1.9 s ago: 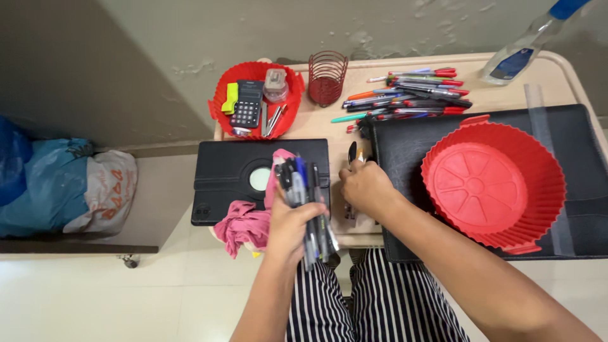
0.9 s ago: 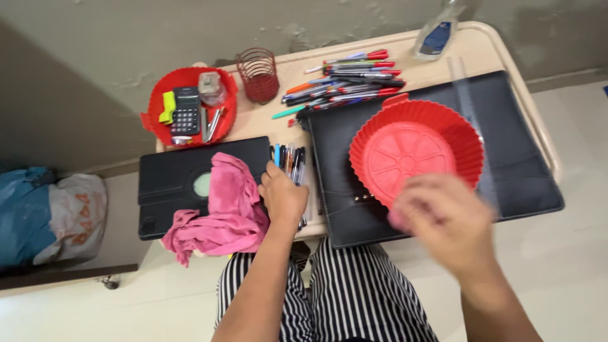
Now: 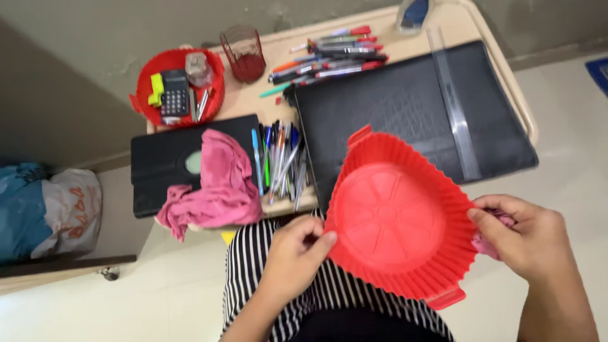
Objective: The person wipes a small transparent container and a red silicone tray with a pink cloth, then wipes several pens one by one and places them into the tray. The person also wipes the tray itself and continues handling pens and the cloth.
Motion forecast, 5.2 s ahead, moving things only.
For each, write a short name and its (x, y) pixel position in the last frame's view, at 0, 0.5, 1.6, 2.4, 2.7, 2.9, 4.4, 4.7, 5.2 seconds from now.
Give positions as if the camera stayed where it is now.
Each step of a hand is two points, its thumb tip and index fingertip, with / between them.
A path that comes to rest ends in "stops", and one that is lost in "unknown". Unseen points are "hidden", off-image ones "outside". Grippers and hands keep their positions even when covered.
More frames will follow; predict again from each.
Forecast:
red silicone tray: (399, 217) (371, 300) (301, 299) (157, 304) (151, 289) (152, 278) (141, 323) (150, 329) (148, 328)
small pink cloth: (489, 237) (413, 256) (290, 297) (97, 308) (120, 326) outside (113, 314) outside (91, 337)
left hand: (331, 236)/(318, 242) (327, 333)/(315, 327) (242, 279)/(288, 253) (111, 307)/(121, 278) (99, 317)/(115, 282) (99, 323)/(114, 288) outside/(113, 321) outside/(104, 322) outside/(113, 313)
right hand: (475, 210)/(473, 205) (414, 260)/(414, 239) (299, 301)/(288, 292) (125, 321)/(103, 324) (125, 330)/(114, 329) (104, 341)/(80, 337) (132, 310)/(110, 312) outside (114, 319)/(95, 324)

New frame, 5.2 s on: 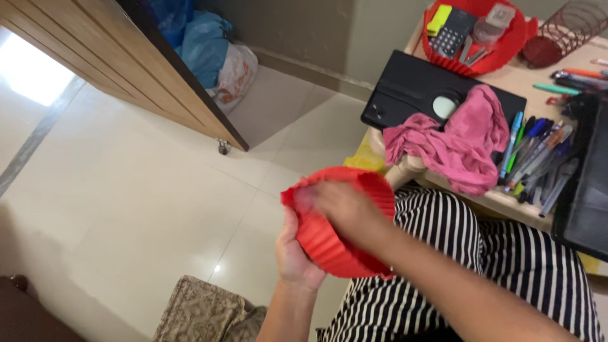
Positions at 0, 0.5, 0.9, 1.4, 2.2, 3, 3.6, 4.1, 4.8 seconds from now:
red silicone tray: (337, 223) (317, 217) (309, 200) (322, 210) (331, 222) (305, 215) (324, 228) (322, 221) (330, 246)
small pink cloth: (305, 198) (312, 216) (323, 209) (384, 164) (342, 217) (315, 236) (353, 198) (317, 230) (330, 192)
left hand: (290, 209)/(316, 190) (258, 208)/(282, 185) (256, 213)/(275, 185) (256, 205)/(278, 177) (319, 215)/(319, 196) (303, 226)/(297, 193) (312, 223)/(306, 191) (287, 214)/(315, 195) (308, 246)/(318, 223)
right hand: (330, 197)/(315, 189) (337, 231)/(327, 223) (338, 223)/(326, 219) (386, 176)/(383, 160) (359, 219)/(342, 211) (329, 219)/(323, 208) (357, 209)/(352, 195) (339, 242)/(332, 235) (340, 198)/(338, 196)

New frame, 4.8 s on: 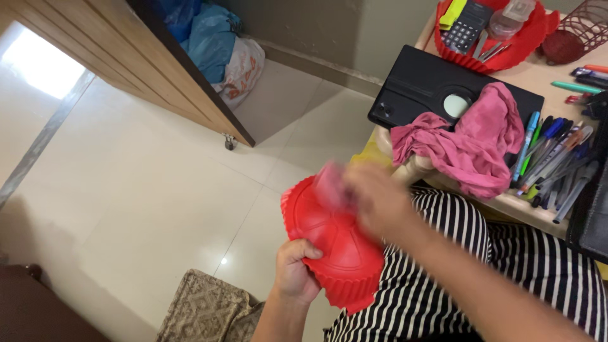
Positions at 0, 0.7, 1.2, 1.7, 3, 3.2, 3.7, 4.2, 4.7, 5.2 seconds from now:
red silicone tray: (333, 242) (303, 210) (300, 200) (317, 218) (325, 208) (336, 211) (318, 213) (337, 227) (341, 223) (352, 211)
small pink cloth: (333, 188) (323, 246) (381, 183) (320, 216) (331, 228) (367, 165) (331, 223) (326, 234) (373, 153) (334, 219)
left hand: (310, 243)/(321, 219) (287, 239)/(301, 199) (288, 240)/(297, 200) (314, 252)/(325, 221) (308, 202)/(353, 185) (305, 201)/(354, 184) (296, 199)/(356, 183) (276, 205)/(337, 188) (275, 210)/(332, 180) (311, 207)/(340, 196)
right hand: (343, 194)/(341, 193) (350, 231)/(344, 227) (371, 201)/(365, 195) (339, 209)/(334, 205) (339, 253)/(342, 231) (367, 191)/(358, 181) (347, 219)/(341, 216) (346, 232)/(328, 226) (372, 182)/(358, 171) (361, 209)/(341, 205)

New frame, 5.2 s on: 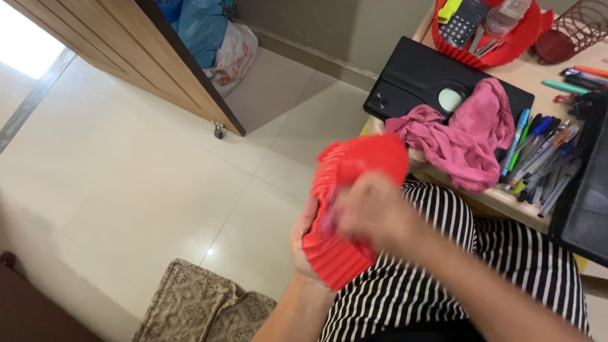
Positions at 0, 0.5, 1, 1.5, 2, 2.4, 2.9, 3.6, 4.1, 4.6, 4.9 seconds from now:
red silicone tray: (350, 207) (345, 214) (355, 226) (329, 195) (331, 205) (314, 191) (333, 205) (336, 204) (330, 213) (364, 214) (360, 211)
small pink cloth: (332, 215) (381, 169) (348, 190) (350, 187) (354, 189) (357, 187) (361, 201) (334, 201) (363, 194) (397, 151) (396, 157)
left hand: (308, 202)/(339, 191) (295, 215)/(321, 192) (299, 202)/(348, 182) (304, 208)/(328, 190) (316, 209)/(338, 197) (297, 218)/(322, 197) (287, 202)/(330, 177) (350, 232)/(349, 193) (293, 214)/(335, 185) (341, 237)/(354, 202) (356, 252)/(365, 209)
right hand: (359, 205)/(340, 201) (373, 185)/(353, 175) (370, 208)/(355, 196) (364, 193)/(355, 189) (367, 204)/(348, 190) (387, 197)/(364, 183) (382, 222)/(360, 221) (361, 202)/(340, 193) (392, 220)/(365, 207) (403, 175)/(384, 158) (397, 179)/(374, 167)

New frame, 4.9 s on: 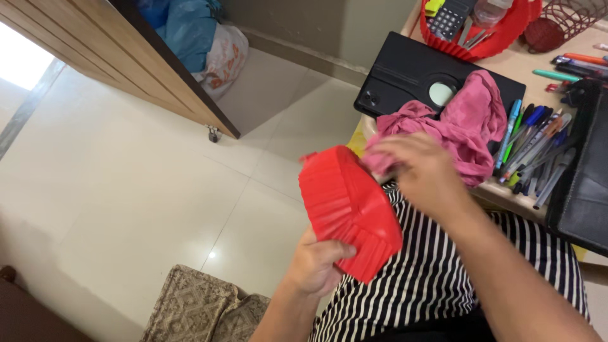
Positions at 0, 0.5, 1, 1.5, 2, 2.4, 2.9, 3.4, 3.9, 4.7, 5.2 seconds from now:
red silicone tray: (349, 212) (341, 228) (349, 220) (328, 199) (336, 192) (354, 222) (331, 190) (309, 181) (319, 191) (305, 224) (337, 237)
small pink cloth: (379, 157) (340, 181) (368, 180) (358, 169) (342, 182) (345, 180) (352, 200) (339, 192) (342, 211) (339, 240) (353, 214)
left hand: (347, 254)/(354, 210) (340, 250)/(347, 204) (305, 237)/(336, 211) (295, 208)/(331, 186) (340, 224)/(339, 192) (344, 232)/(354, 216) (272, 225)/(329, 190) (289, 209)/(324, 179) (297, 213)/(326, 202) (311, 222)/(333, 215) (318, 217)/(348, 194)
right hand: (382, 179)/(357, 168) (358, 197)/(341, 193) (382, 194)/(368, 175) (366, 194)/(349, 182) (383, 174)/(359, 168) (368, 183)/(347, 175) (356, 228)/(346, 214) (352, 216)/(339, 198) (343, 242)/(337, 225) (361, 236)/(346, 215) (365, 242)/(350, 221)

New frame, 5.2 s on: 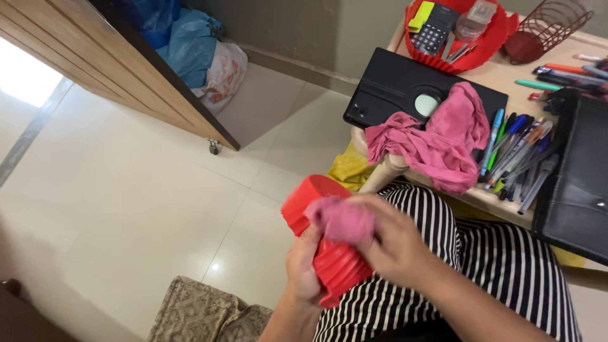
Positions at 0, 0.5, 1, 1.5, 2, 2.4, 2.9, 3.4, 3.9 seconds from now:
red silicone tray: (328, 242) (343, 280) (327, 275) (334, 275) (340, 272) (345, 279) (339, 269) (344, 256) (341, 252)
small pink cloth: (343, 219) (357, 228) (341, 222) (358, 233) (333, 202) (359, 200) (341, 233) (353, 211) (342, 206)
left hand: (310, 223)/(338, 200) (304, 262)/(328, 230) (290, 280)/(312, 213) (320, 283)/(331, 237) (332, 304)/(348, 267) (335, 304)/(349, 276) (319, 252)/(334, 230) (330, 284)/(346, 261) (331, 302)/(342, 286)
right hand: (356, 246)/(339, 226) (364, 238)/(351, 216) (361, 230)/(349, 212) (370, 248)/(345, 231) (355, 221)/(329, 204) (361, 219)/(339, 197) (373, 237)/(353, 218) (364, 228)/(342, 215) (369, 223)/(353, 215)

